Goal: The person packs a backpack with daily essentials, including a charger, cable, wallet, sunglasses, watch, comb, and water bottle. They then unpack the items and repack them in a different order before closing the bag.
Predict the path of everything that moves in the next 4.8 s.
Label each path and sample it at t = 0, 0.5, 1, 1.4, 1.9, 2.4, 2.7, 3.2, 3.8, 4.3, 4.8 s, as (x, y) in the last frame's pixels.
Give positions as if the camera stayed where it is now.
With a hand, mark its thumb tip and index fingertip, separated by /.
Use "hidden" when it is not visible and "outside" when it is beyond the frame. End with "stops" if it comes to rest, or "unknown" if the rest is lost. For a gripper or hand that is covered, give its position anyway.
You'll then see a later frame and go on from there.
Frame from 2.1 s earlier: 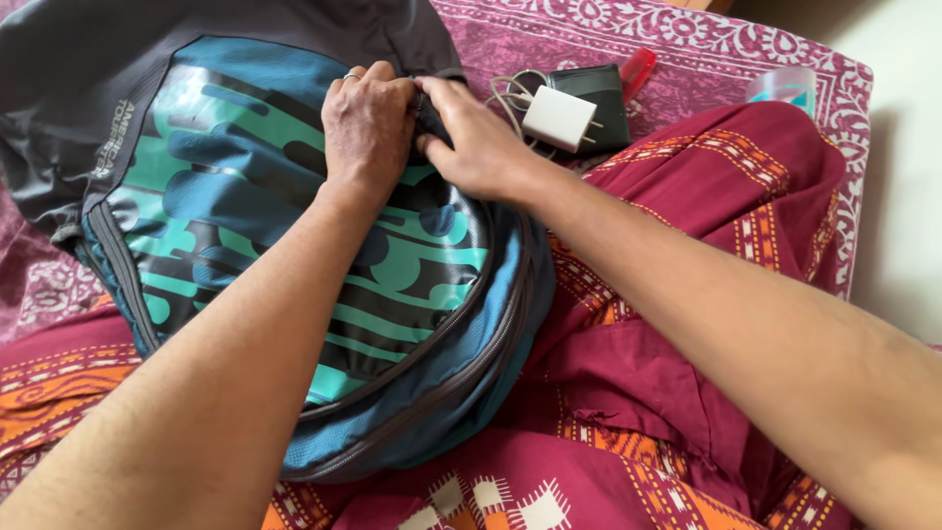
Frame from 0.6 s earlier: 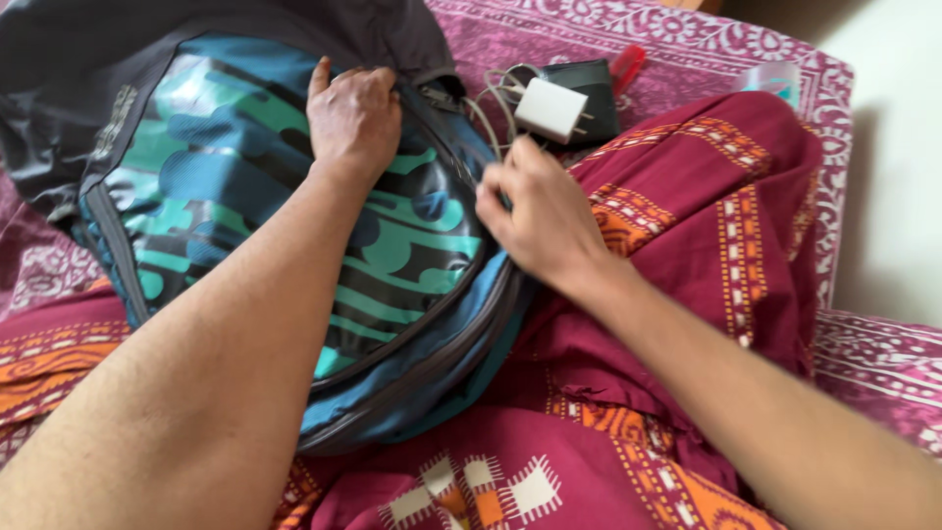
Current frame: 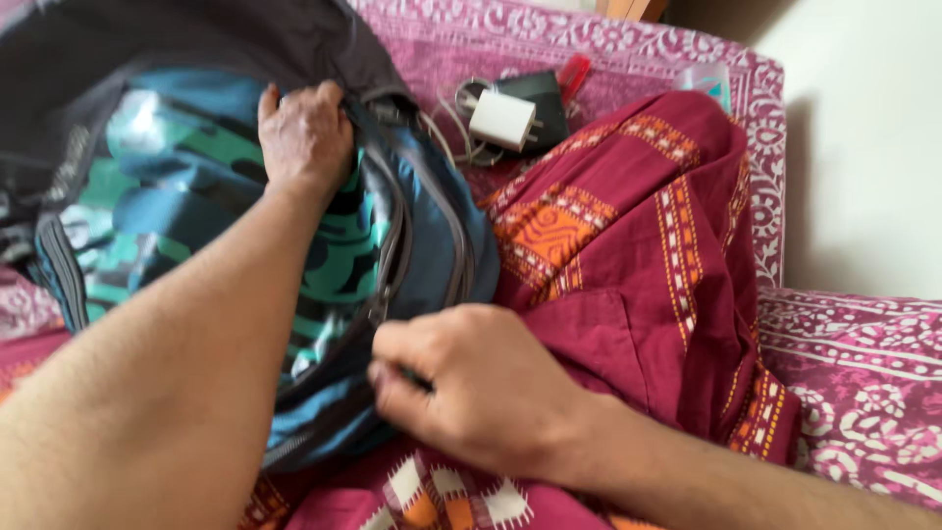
teal and grey backpack: (235, 213) (256, 218) (252, 217) (228, 231) (212, 237) (215, 244) (218, 249) (226, 257) (230, 263) (220, 256) (219, 233)
left hand: (341, 112)/(337, 107) (363, 138)/(345, 124) (452, 292)/(401, 309) (402, 286)/(382, 290) (376, 309)/(333, 312) (257, 445)/(207, 474) (265, 445)/(254, 446) (253, 462)/(245, 447) (271, 422)/(232, 441) (164, 457)/(128, 480) (75, 355)/(50, 401)
right hand: (381, 382)/(408, 379) (371, 403)/(406, 402) (381, 415)/(416, 409) (361, 438)/(393, 426) outside/(273, 518) (245, 529)/(275, 488) outside/(301, 498) (307, 401)/(272, 361) (289, 387)/(292, 370) (283, 378)/(288, 361) (246, 377)/(257, 359)

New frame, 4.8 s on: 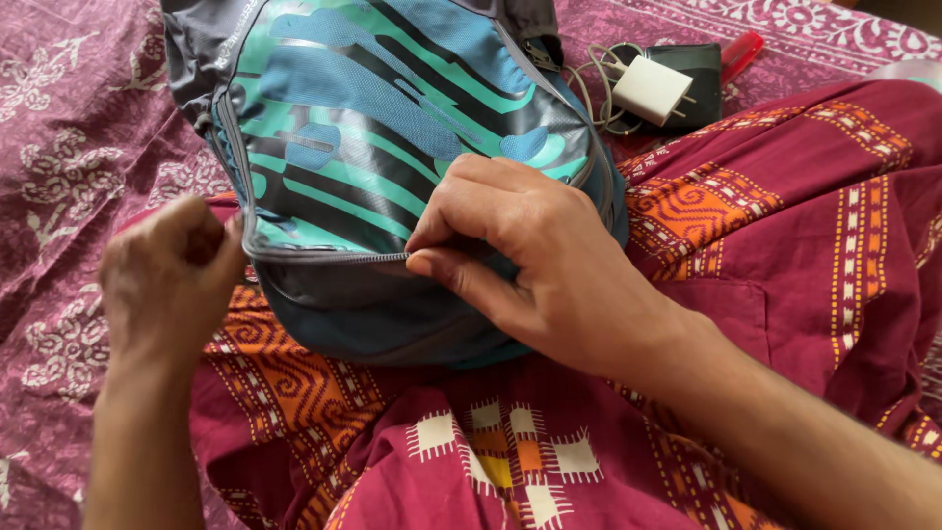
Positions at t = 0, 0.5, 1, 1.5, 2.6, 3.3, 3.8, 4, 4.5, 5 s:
teal and grey backpack: (397, 140) (409, 116) (412, 111) (441, 100) (413, 126) (401, 146) (402, 135) (397, 129) (409, 123) (461, 107)
white charger with cable: (651, 90) (651, 90) (651, 90) (651, 90) (651, 90) (651, 90) (651, 90) (651, 90) (651, 90) (672, 82)
left hand: (246, 223)/(220, 256) (232, 116)/(212, 138) (228, 113)/(213, 128) (257, 147)/(211, 94) (273, 161)/(250, 92) (262, 122)/(249, 109) (231, 57)/(238, 115) (250, 66)/(266, 106) (264, 93)/(222, 76) (308, 33)/(240, 4)
right hand: (422, 266)/(437, 252) (430, 250)/(446, 233) (428, 256)/(445, 242) (460, 287)/(471, 272) (532, 135)/(535, 79) (515, 78)/(511, 76) outside/(530, 48) (503, 12)/(525, 60) (535, 31)/(543, 64) (621, 104)/(618, 108)

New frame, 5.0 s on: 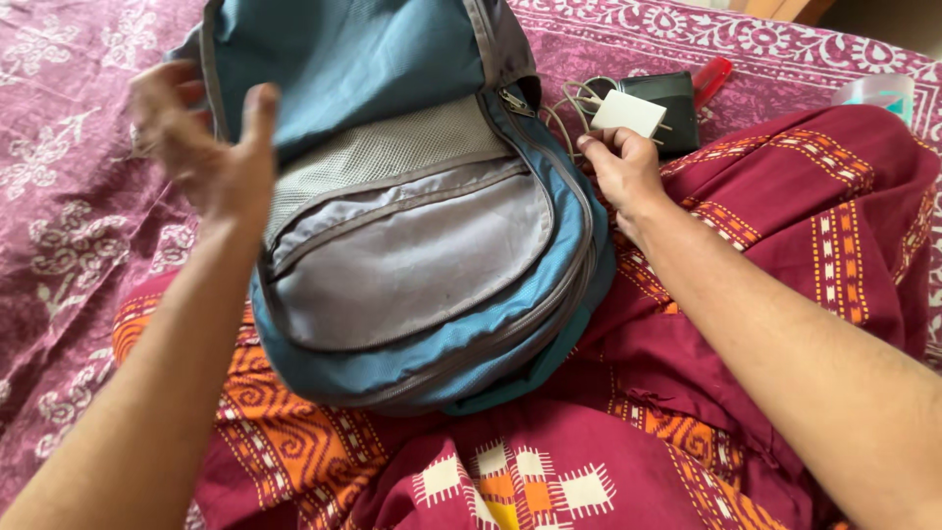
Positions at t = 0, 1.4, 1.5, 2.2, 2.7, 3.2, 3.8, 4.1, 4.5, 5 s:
white charger with cable: (627, 116) (613, 116) (599, 137) (579, 153) (611, 128) (544, 229) (467, 285) (415, 260) (312, 235) (459, 278)
left hand: (269, 98)/(200, 78) (494, 188)/(477, 166) (498, 179)/(481, 160) (532, 206)/(523, 191) (533, 202)/(523, 192) (557, 161)/(562, 192) (441, 163)/(463, 185) (325, 133)/(344, 159) (185, 156)/(224, 130) (397, 146)/(432, 133)
right hand: (584, 137)/(581, 140) (612, 112)/(649, 86) (622, 110)/(653, 87) (560, 170)/(623, 123) (626, 98)/(623, 98) (557, 163)/(527, 187) (482, 158)/(449, 110) (493, 163)/(495, 168) (536, 168)/(549, 171) (436, 221)/(422, 205)

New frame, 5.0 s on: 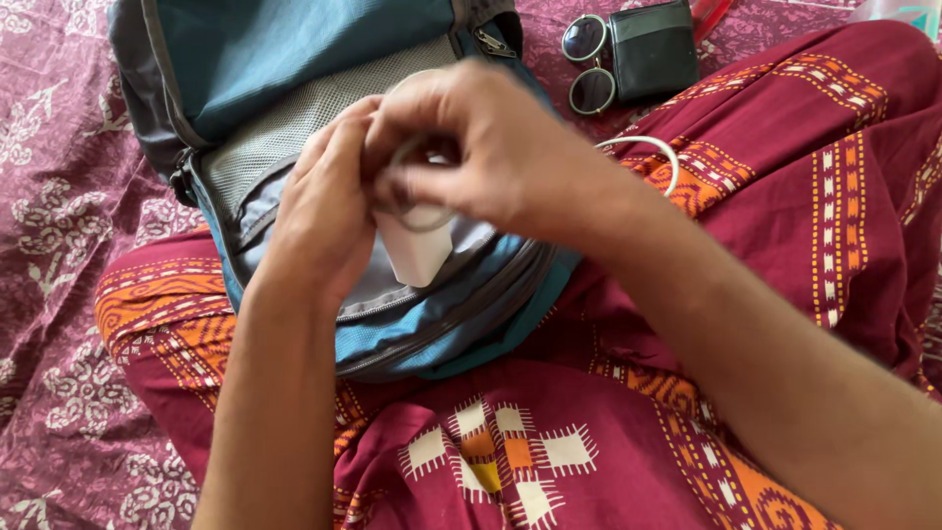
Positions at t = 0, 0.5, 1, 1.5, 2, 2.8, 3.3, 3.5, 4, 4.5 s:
white charger with cable: (417, 246) (422, 246) (374, 199) (468, 201) (450, 234) (421, 230) (479, 194) (496, 186) (417, 234) (450, 227)
left hand: (353, 107)/(392, 90) (321, 77)/(340, 135) (218, 85)/(271, 66) (442, 105)/(479, 164) (377, 95)/(461, 86) (353, 102)/(349, 31) (463, 102)/(492, 180) (468, 131)/(513, 175) (273, 91)/(351, 65) (449, 98)/(405, 24)
right hand: (390, 185)/(372, 168) (419, 50)/(451, 65) (467, 243)/(456, 219) (476, 145)/(479, 134) (515, 84)/(508, 89) (457, 246)/(427, 202) (495, 78)/(493, 48) (504, 53)/(527, 69) (459, 198)/(454, 191) (512, 230)/(507, 204)

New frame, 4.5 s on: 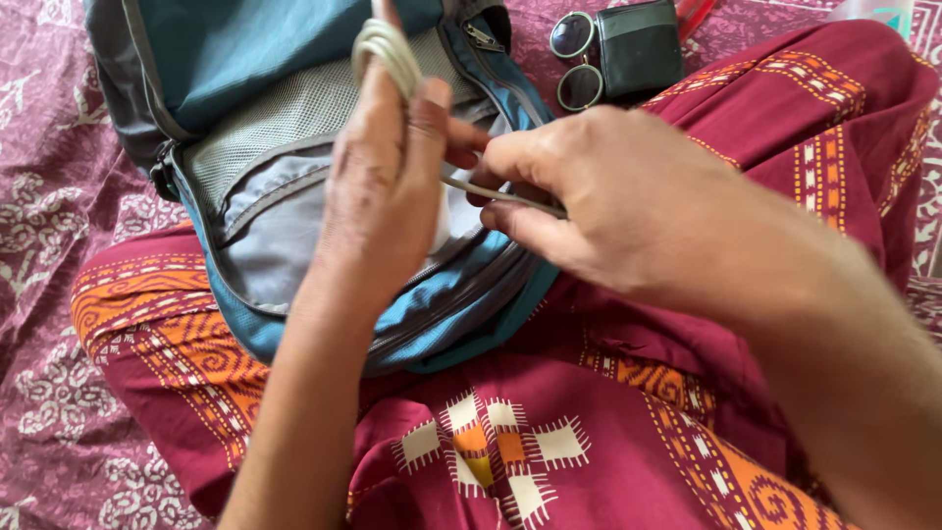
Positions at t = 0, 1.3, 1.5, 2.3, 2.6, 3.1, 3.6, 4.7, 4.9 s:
white charger with cable: (439, 218) (465, 149) (422, 224) (429, 226) (425, 225) (418, 223) (431, 221) (337, 174) (361, 183)
left hand: (438, 88)/(394, 13) (449, 153)/(458, 169) (379, 131)/(414, 173) (477, 119)/(468, 131) (449, 110)/(445, 137) (408, 110)/(423, 130) (456, 97)/(454, 117) (458, 165)/(454, 110) (499, 205)/(483, 128)
right hand: (501, 220)/(496, 195) (472, 65)/(439, 91) (452, 154)/(421, 123) (453, 142)/(467, 138) (481, 152)/(472, 94) (454, 140)/(453, 86) (488, 78)/(457, 93) (495, 85)/(454, 99) (487, 118)/(455, 120)

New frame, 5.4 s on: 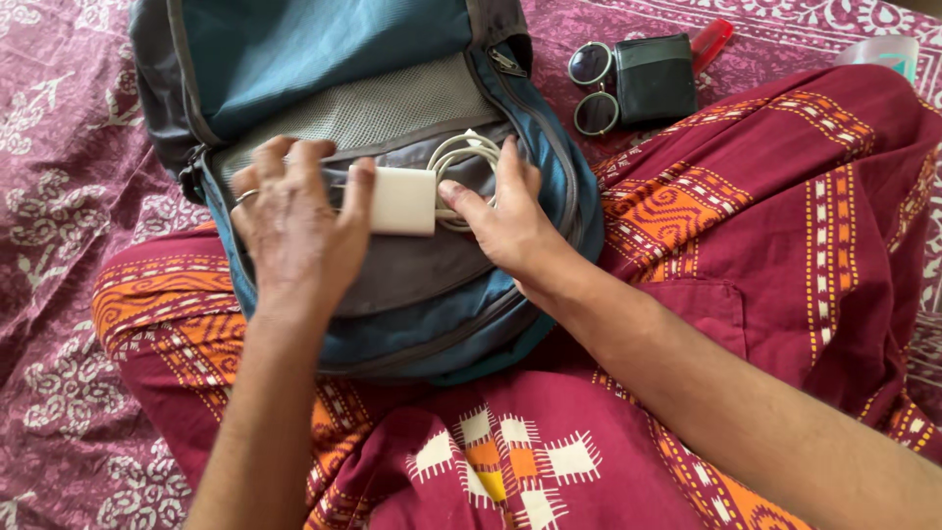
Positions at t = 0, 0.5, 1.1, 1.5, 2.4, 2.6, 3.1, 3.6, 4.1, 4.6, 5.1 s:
white charger with cable: (397, 202) (433, 188) (435, 203) (424, 225) (418, 166) (416, 175) (416, 170) (434, 153) (441, 157) (437, 154) (430, 142)
left hand: (368, 163)/(327, 147) (379, 180)/(362, 185) (428, 149)/(419, 89) (424, 147)/(422, 93) (423, 89)/(413, 84) (421, 103)/(412, 97) (418, 100)/(411, 92) (427, 93)/(417, 89) (423, 89)/(409, 87) (410, 119)/(408, 100) (397, 104)/(381, 96)
right hand: (450, 186)/(511, 140) (443, 169)/(511, 92) (444, 219)/(501, 105) (450, 240)/(508, 134) (439, 202)/(469, 88) (463, 194)/(471, 108) (476, 170)/(475, 125) (472, 128)/(480, 119) (470, 194)/(484, 104) (430, 200)/(435, 107) (429, 183)/(434, 104)

